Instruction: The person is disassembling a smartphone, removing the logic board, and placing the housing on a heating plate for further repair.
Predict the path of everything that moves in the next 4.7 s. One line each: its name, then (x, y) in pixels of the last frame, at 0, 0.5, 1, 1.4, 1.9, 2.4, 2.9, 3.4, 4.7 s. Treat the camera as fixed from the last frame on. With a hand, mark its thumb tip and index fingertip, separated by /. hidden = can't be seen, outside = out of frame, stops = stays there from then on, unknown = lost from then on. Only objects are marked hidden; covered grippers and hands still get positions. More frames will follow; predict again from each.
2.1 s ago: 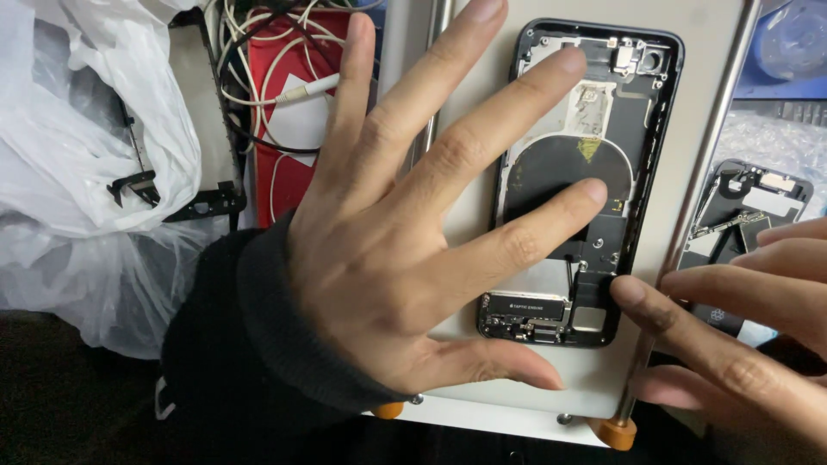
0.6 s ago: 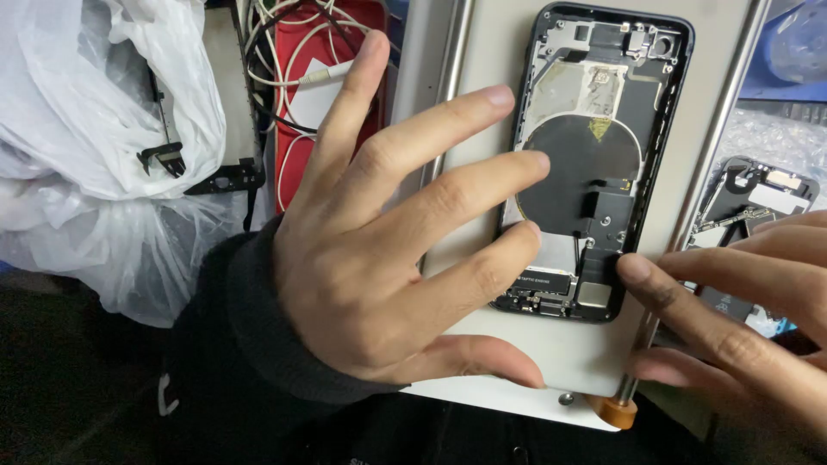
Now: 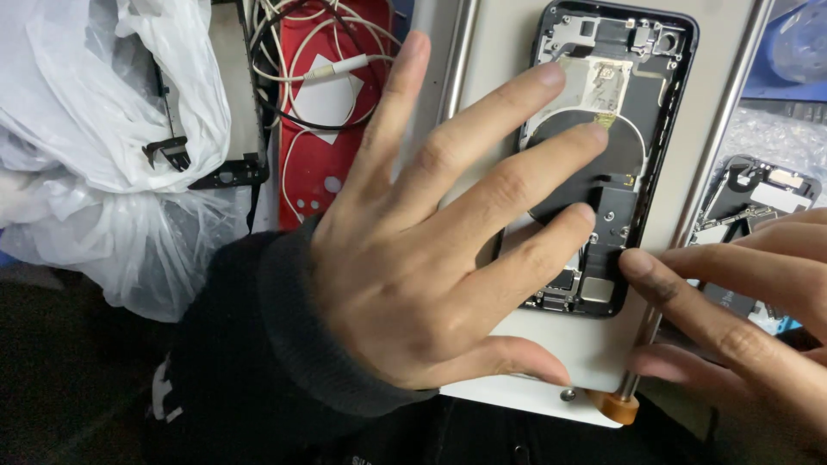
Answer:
open black smartphone housing: (602, 158) (602, 158) (602, 158) (602, 158) (602, 158) (595, 156) (594, 172) (585, 205) (593, 211)
left hand: (571, 402)/(560, 224) (518, 362)/(577, 240) (578, 410)/(535, 240) (569, 452)/(549, 248) (566, 443)/(544, 237) (503, 322)/(496, 229) (497, 320)/(484, 264) (519, 342)/(524, 156) (543, 370)/(471, 75)
right hand: (634, 372)/(605, 264) (632, 376)/(608, 271) (631, 380)/(603, 274) (628, 371)/(606, 271) (638, 375)/(611, 271) (640, 374)/(629, 279) (639, 389)/(613, 292) (648, 364)/(657, 202) (646, 360)/(672, 205)

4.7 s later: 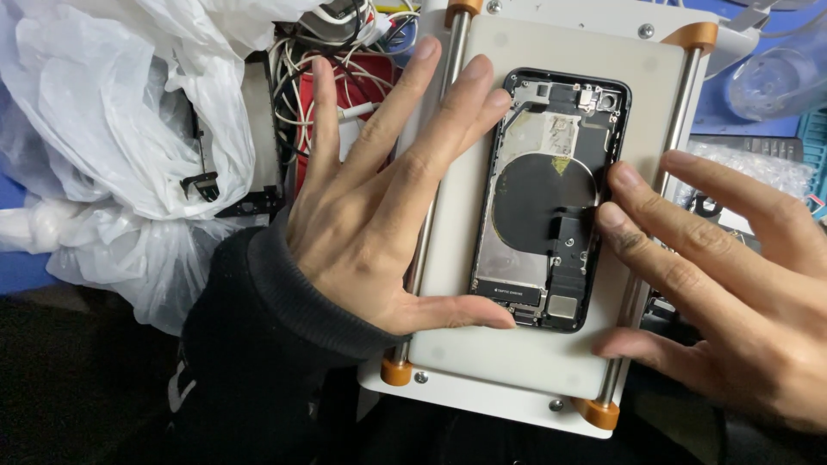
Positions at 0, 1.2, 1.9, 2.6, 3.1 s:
open black smartphone housing: (550, 200) (515, 198) (508, 207) (520, 208) (523, 210)
left hand: (513, 332)/(464, 93) (545, 363)/(505, 78) (525, 348)/(502, 83) (520, 329)/(525, 100) (529, 334)/(527, 106)
right hand: (603, 345)/(613, 208) (590, 382)/(591, 223) (618, 461)/(613, 442) (567, 457)/(568, 419) (572, 461)/(571, 425)

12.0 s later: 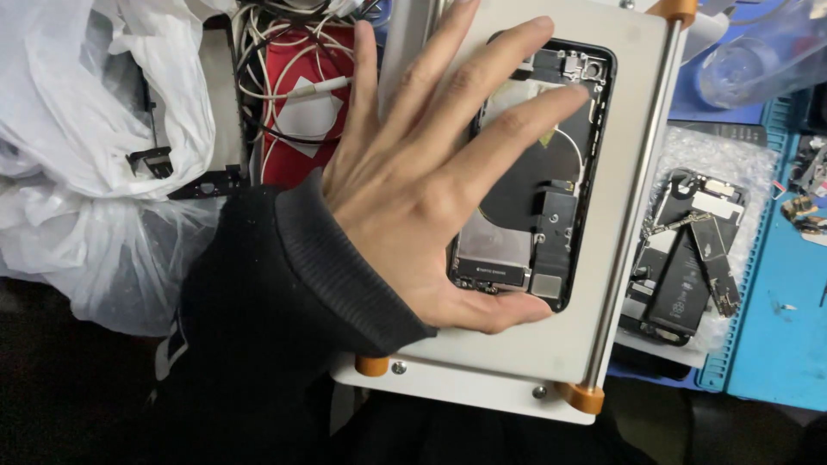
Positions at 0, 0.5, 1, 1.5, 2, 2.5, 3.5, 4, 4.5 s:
open black smartphone housing: (534, 173) (514, 146) (512, 149) (503, 148) stops
metal scalpel: hidden hidden (671, 290) (644, 258) (615, 261) (593, 242) (586, 241) (583, 236) (576, 229)
left hand: (531, 313)/(559, 88) (510, 287)/(532, 58) (511, 280)/(536, 61) (503, 287)/(528, 63) (499, 306)/(530, 72) (501, 302)/(530, 71) stops

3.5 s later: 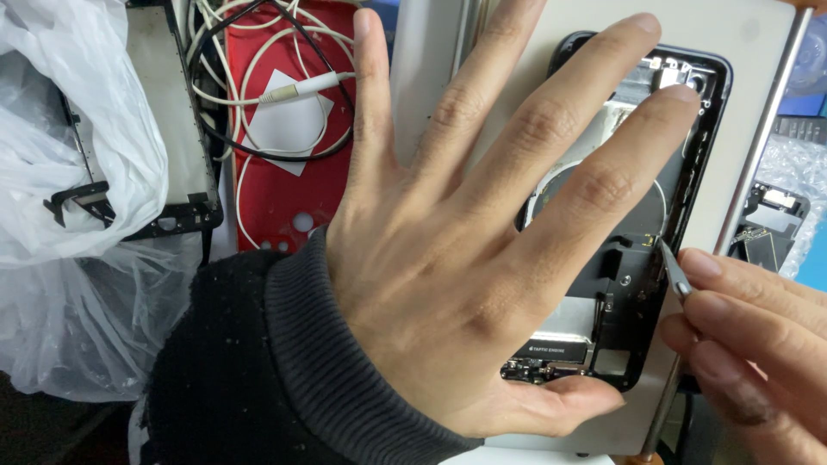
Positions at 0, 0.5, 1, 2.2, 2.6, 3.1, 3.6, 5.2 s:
metal scalpel: (681, 285) (677, 281) (673, 277) (679, 273) (685, 273) (667, 270) (664, 270) (682, 269)
left hand: (589, 397)/(673, 112) (585, 400)/(671, 106) (587, 393)/(673, 107) (586, 377)/(669, 98) (586, 370)/(661, 96) (581, 375)/(655, 96) (582, 378)/(658, 98) (590, 375)/(676, 96)
right hand: (730, 348)/(710, 304) (725, 343)/(704, 296) (709, 341)/(699, 290) (708, 344)/(711, 314) (746, 335)/(752, 292) (663, 330)/(697, 324) (667, 326)/(697, 322) (690, 344)/(710, 329)

